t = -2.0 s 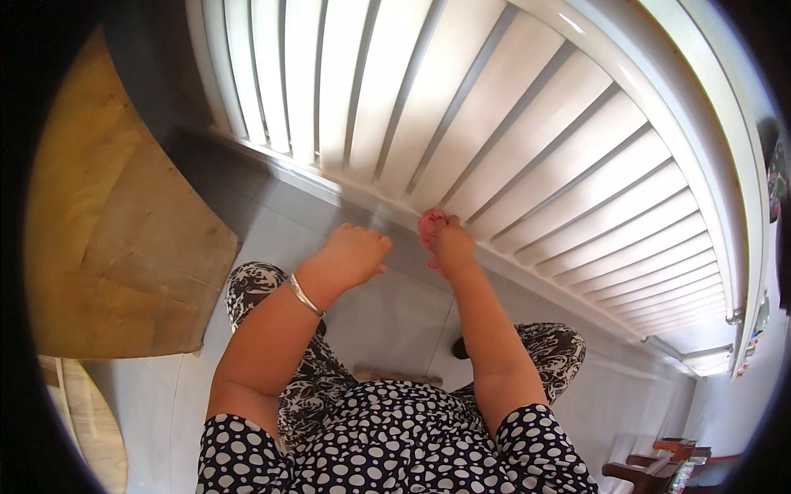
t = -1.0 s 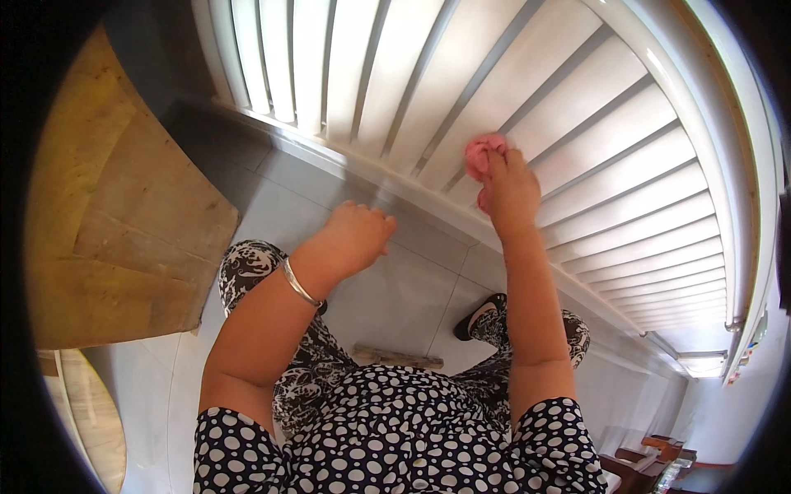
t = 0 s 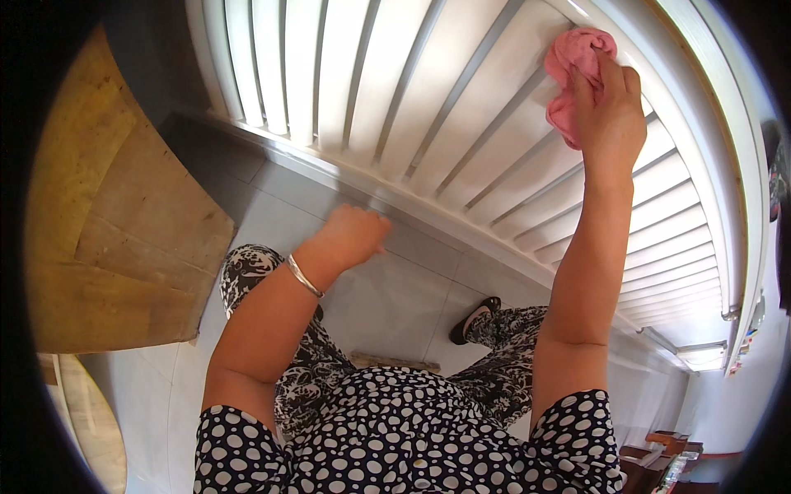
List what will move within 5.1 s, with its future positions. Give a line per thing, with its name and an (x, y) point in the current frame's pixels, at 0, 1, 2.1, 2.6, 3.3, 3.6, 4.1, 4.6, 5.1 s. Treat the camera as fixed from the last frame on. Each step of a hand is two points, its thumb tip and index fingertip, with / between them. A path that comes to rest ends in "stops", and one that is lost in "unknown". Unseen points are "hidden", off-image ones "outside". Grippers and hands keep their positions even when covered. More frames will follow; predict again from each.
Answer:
pink cleaning cloth: (573, 74) (433, 214) (480, 180) (440, 220) (497, 50) (454, 109) (405, 190) (475, 89) (477, 85)
right hand: (583, 72)/(593, 56) (435, 221)/(441, 206) (490, 190)/(487, 174) (446, 225)/(444, 209) (503, 52)/(514, 46) (467, 123)/(467, 114) (416, 203)/(409, 193) (500, 104)/(496, 86) (490, 94)/(495, 86)

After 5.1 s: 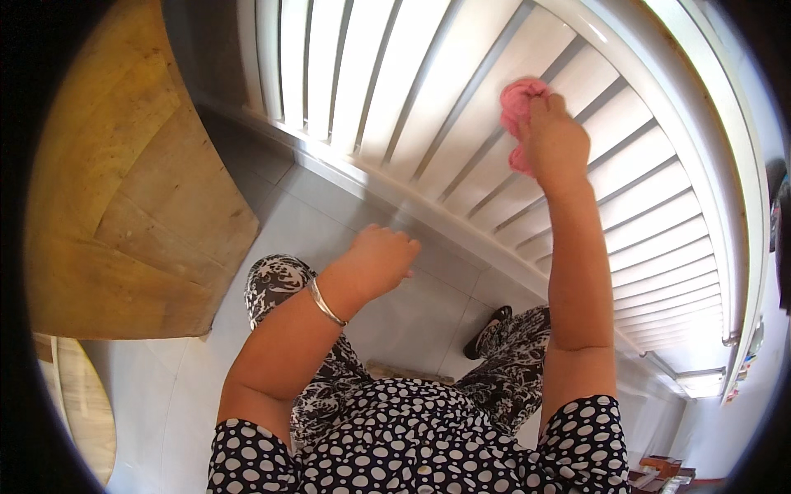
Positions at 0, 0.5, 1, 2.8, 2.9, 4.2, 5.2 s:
pink cleaning cloth: (520, 112) (452, 192) (446, 218) (391, 135) (389, 142) (432, 46) (373, 199)
left hand: (405, 275)/(402, 256) (403, 275)/(400, 257) (408, 247)/(404, 233) (393, 131)/(382, 117) (391, 140)/(381, 129) (440, 42)/(418, 38) (383, 187)/(374, 188)
right hand: (532, 123)/(537, 114) (462, 216)/(460, 198) (446, 212)/(450, 202) (464, 240)/(472, 206) (464, 241)/(471, 208) (443, 237)/(449, 209) (419, 261)/(425, 254)

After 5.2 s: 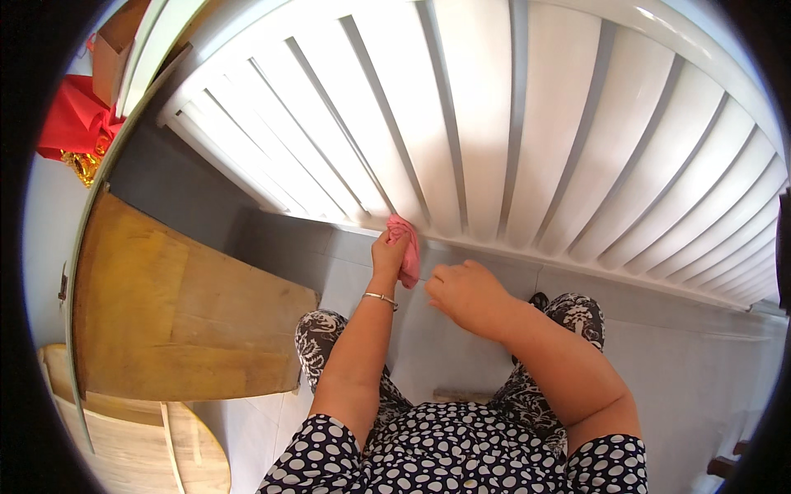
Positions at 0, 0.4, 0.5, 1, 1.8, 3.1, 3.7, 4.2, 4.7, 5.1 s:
pink cleaning cloth: (405, 245) (333, 134) (282, 94) (324, 154) (385, 235) (362, 192) (392, 230) (291, 96) (334, 163) (368, 212)
left hand: (408, 230)/(403, 233) (324, 128)/(310, 129) (283, 87)/(268, 93) (332, 142)/(312, 151) (388, 220)/(374, 224) (367, 182)/(341, 185) (390, 217)/(372, 218) (285, 82)/(280, 99) (336, 151)/(323, 160) (369, 196)/(358, 202)
right hand: (436, 303)/(440, 293) (440, 290)/(445, 282) (439, 288)/(444, 281) (437, 306)/(441, 297) (435, 318)/(438, 308) (446, 318)/(446, 305) (448, 312)/(449, 302) (449, 300)/(453, 295) (454, 306)/(452, 303) (449, 325)/(451, 312)

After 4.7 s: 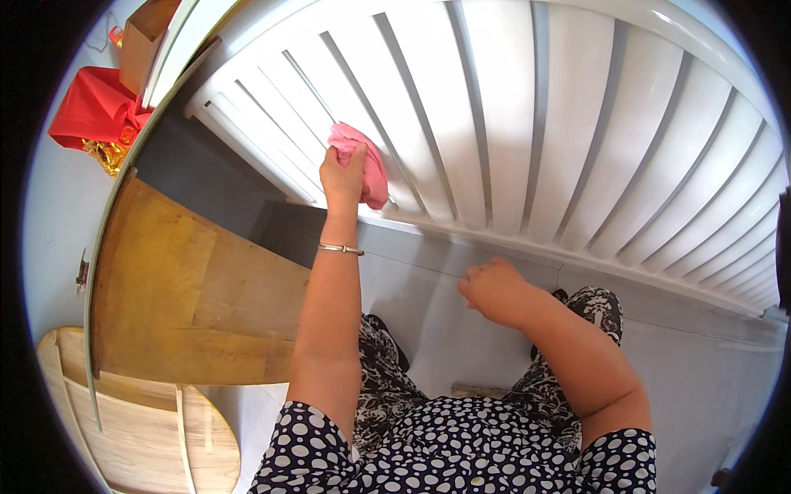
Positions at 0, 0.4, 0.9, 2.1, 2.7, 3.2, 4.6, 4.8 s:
pink cleaning cloth: (361, 158) (393, 206) (412, 220) (351, 187) (389, 227) (319, 135) (368, 219) (352, 184)
left hand: (363, 146)/(350, 155) (394, 191)/(383, 197) (406, 205)/(401, 209) (353, 173)/(343, 175) (389, 213)/(381, 215) (311, 123)/(300, 130) (369, 208)/(354, 210) (345, 170)/(338, 180)
right hand: (477, 299)/(475, 295) (472, 317)/(474, 305) (475, 307)/(477, 298) (473, 325)/(470, 311) (474, 320)/(475, 307) (476, 312)/(478, 302) (489, 328)/(489, 316) (489, 318)/(490, 309)

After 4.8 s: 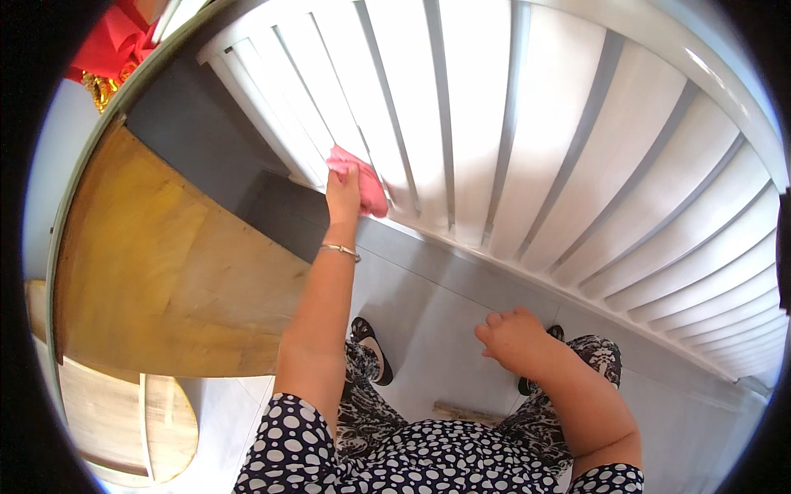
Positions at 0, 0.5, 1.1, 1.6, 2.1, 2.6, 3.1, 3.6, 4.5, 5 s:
pink cleaning cloth: (360, 178) (284, 68) (334, 175) (351, 200) (278, 82) (282, 114) (319, 203) (263, 228) (232, 118) (293, 186)
left hand: (356, 162)/(345, 170) (287, 53)/(260, 67) (341, 170)/(317, 170) (353, 184)/(340, 189) (270, 63)/(246, 72) (289, 107)/(270, 113) (319, 193)/(309, 194) (251, 213)/(251, 214) (232, 104)/(220, 115) (297, 179)/(278, 177)
right hand: (488, 349)/(490, 340) (485, 357)/(488, 340) (484, 372)/(482, 354) (488, 368)/(488, 351) (478, 361)/(476, 341) (476, 377)/(464, 351) (467, 369)/(466, 348) (492, 365)/(499, 344) (448, 378)/(438, 358) (445, 389)/(441, 370)

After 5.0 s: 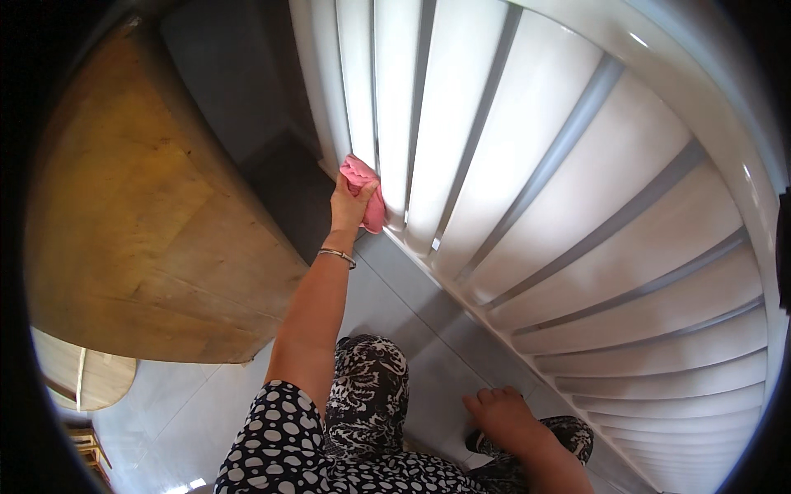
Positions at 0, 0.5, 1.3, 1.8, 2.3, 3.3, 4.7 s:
pink cleaning cloth: (366, 189) (360, 178) (338, 138) (350, 206) (312, 81) (334, 197) (438, 269)
left hand: (374, 184)/(351, 172) (365, 166)/(346, 161) (345, 128)/(320, 124) (356, 192)/(334, 185) (303, 67)/(288, 72) (339, 183)/(330, 181) (435, 245)/(444, 269)
right hand: (474, 423)/(475, 407) (473, 412)/(475, 396) (478, 423)/(478, 405) (478, 422)/(475, 406) (483, 417)/(483, 401) (492, 418)/(494, 417) (492, 404)/(490, 402)

